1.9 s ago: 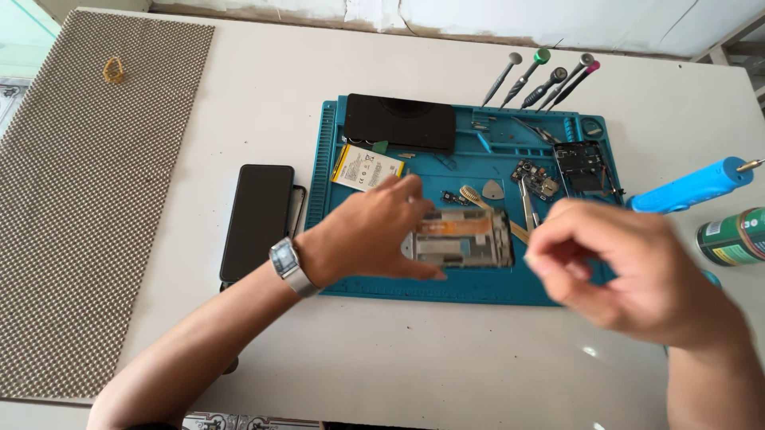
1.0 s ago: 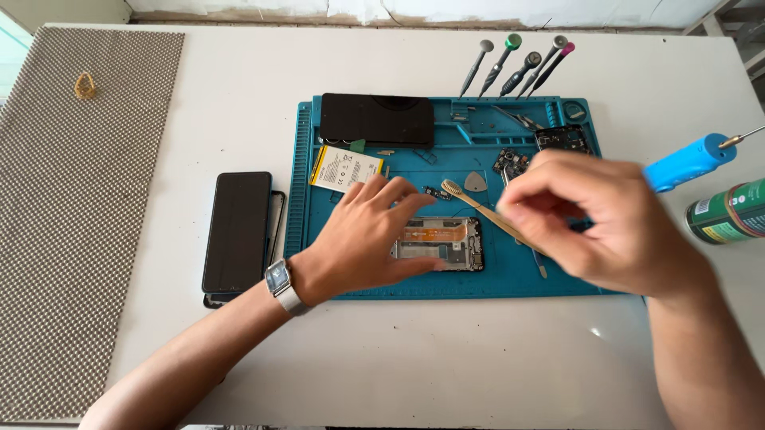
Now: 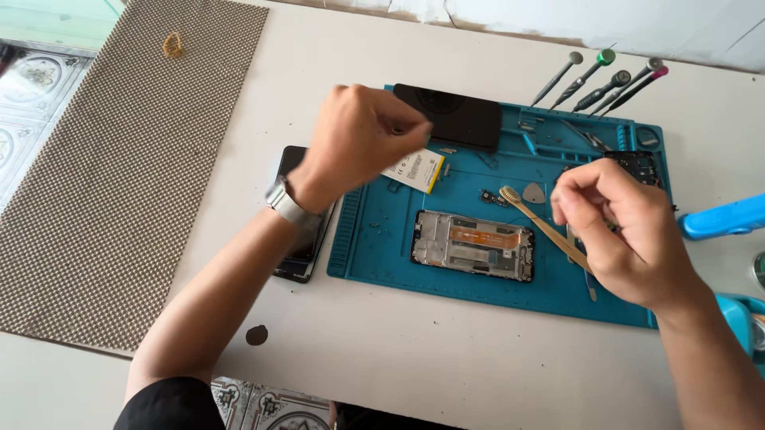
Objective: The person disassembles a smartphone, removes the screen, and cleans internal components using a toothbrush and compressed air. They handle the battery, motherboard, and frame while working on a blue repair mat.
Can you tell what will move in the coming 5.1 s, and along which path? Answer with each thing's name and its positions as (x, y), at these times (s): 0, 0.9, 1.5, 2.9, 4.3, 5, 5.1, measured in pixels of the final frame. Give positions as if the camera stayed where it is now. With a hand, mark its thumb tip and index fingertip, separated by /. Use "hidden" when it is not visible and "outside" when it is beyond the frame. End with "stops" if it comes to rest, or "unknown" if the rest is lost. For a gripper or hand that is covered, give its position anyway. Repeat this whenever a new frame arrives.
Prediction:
left hand: (423, 127)/(422, 125) (492, 214)/(500, 210) (369, 121)/(368, 122) (430, 258)/(426, 210) (435, 223)/(443, 213) (442, 233)/(467, 222) (438, 237)/(468, 223)
right hand: (566, 196)/(563, 202) (516, 215)/(512, 199) (548, 193)/(549, 204) (530, 219)/(536, 218) (536, 235)/(530, 220) (528, 231)/(521, 225) (527, 231)/(523, 227)

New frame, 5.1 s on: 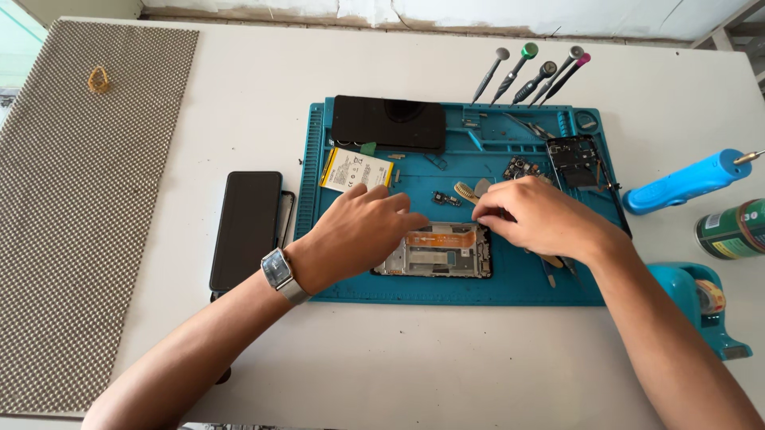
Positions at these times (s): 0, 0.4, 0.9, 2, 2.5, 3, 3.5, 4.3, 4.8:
left hand: (396, 241)/(423, 223) (408, 248)/(427, 219) (455, 273)/(459, 220) (455, 269)/(458, 222) (455, 269)/(460, 221) (455, 270)/(462, 221) (457, 271)/(462, 222) (461, 275)/(467, 223) (461, 287)/(468, 223)
right hand: (480, 223)/(476, 219) (481, 225)/(469, 218) (491, 222)/(469, 216) (497, 223)/(478, 219) (487, 225)/(472, 220) stops

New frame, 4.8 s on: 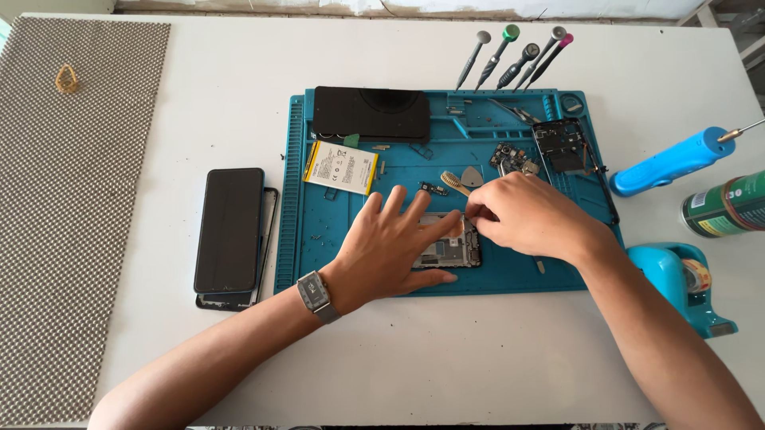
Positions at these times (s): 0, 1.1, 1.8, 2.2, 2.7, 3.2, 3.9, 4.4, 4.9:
phone mid-frame with orange flex cable: (433, 242) (432, 241) (434, 242) (433, 241) (431, 241) (423, 240) (424, 242) (418, 243) (408, 244)
left hand: (452, 282)/(456, 216) (450, 277)/(457, 215) (450, 278)/(439, 210) (449, 277)/(446, 216) (450, 281)/(448, 214) (415, 277)/(415, 212) (402, 284)/(386, 217) (392, 312)/(384, 221) (374, 291)/(374, 224)
right hand: (478, 221)/(471, 219) (492, 228)/(477, 215) (487, 221)/(474, 217) (487, 222)/(466, 210) (481, 230)/(459, 210) (469, 241)/(457, 215) (461, 252)/(448, 217) (439, 244)/(411, 217) (431, 242)/(409, 217)

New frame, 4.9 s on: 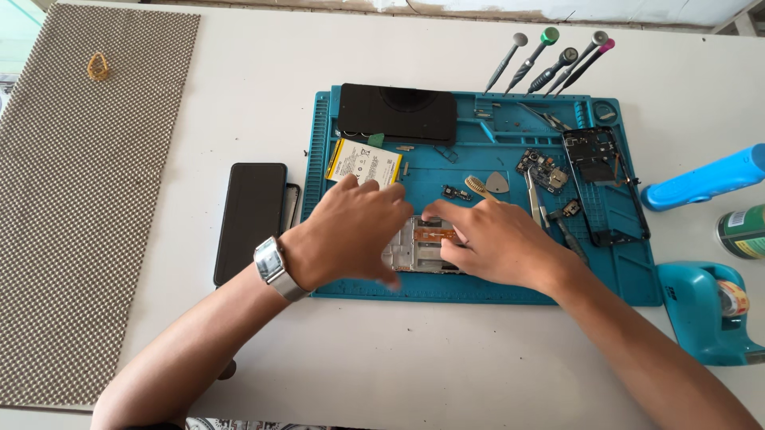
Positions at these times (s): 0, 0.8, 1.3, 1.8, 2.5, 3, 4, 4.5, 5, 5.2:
phone mid-frame with orange flex cable: (430, 245) (429, 245) (432, 244) (445, 245) (454, 253) (450, 251) (516, 227) (527, 254) (535, 257) (534, 259)
left hand: (394, 290)/(397, 223) (387, 286)/(397, 223) (387, 286)/(395, 227) (390, 287)/(401, 218) (396, 268)/(416, 214) (372, 266)/(415, 195) (484, 272)/(453, 267) (474, 280)/(454, 284) (477, 295)/(459, 290) (479, 301)/(462, 296)
right hand: (454, 244)/(433, 218) (445, 254)/(429, 217) (437, 251)/(430, 216) (498, 219)/(493, 196) (474, 258)/(482, 230) (462, 288)/(485, 235) (549, 271)/(586, 248) (557, 294)/(577, 274) (566, 306)/(609, 272) (564, 310)/(627, 279)

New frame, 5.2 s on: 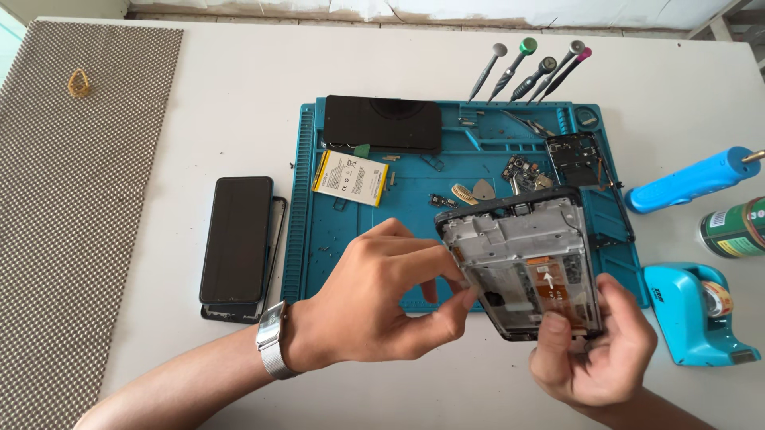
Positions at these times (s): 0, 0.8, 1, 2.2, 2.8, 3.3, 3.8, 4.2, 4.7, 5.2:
phone mid-frame with orange flex cable: (522, 264) (470, 216) (431, 196) (478, 267) (479, 268) (470, 262) (469, 261) (466, 264) (469, 266) (471, 272)
dark precision screwdriver with silver cap: (558, 249) (558, 249) (558, 249) (558, 249) (551, 243) (547, 234) (573, 216) (564, 207) (545, 256) (544, 271)
left hand: (468, 308)/(451, 303) (450, 236)/(427, 227) (409, 188)/(405, 202) (451, 270)/(467, 252) (453, 272)/(463, 261) (448, 266)/(454, 259) (450, 266)/(455, 258) (444, 259)/(453, 249) (446, 264)/(459, 248) (447, 269)/(462, 254)
right hand: (553, 313)/(614, 281) (498, 340)/(516, 266) (537, 214)/(540, 214) (524, 250)/(533, 244) (524, 249)/(539, 248) (546, 240)/(569, 251) (567, 213)/(580, 216) (550, 210)/(553, 203) (511, 261)/(514, 258) (510, 275)/(517, 263)

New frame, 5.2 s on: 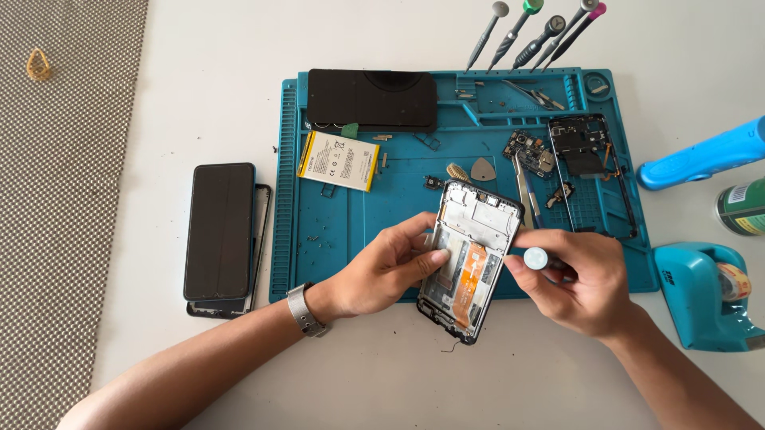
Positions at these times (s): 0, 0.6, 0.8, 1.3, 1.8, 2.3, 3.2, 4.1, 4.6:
phone mid-frame with orange flex cable: (470, 260) (470, 265) (457, 245) (442, 211) (447, 206) (450, 214) (444, 210) (504, 189) (509, 183)
dark precision screwdriver with silver cap: (547, 262) (545, 280) (536, 264) (525, 265) (524, 246) (526, 208) (513, 217) hidden hidden
left hand: (444, 257)/(460, 241) (443, 260)/(461, 243) (434, 240)/(450, 226) (420, 217)/(435, 197) (422, 219)/(435, 203) (421, 216)/(434, 203) (420, 218)/(425, 194) (441, 258)/(414, 255) (443, 260)/(420, 259)
right hand: (511, 263)/(519, 250) (508, 278)/(516, 256) (504, 268)/(507, 234) (493, 269)/(495, 253) (498, 245)/(504, 255) (520, 211)/(528, 198) (520, 210)/(533, 183) (589, 203)/(488, 207) (593, 201)/(487, 210)

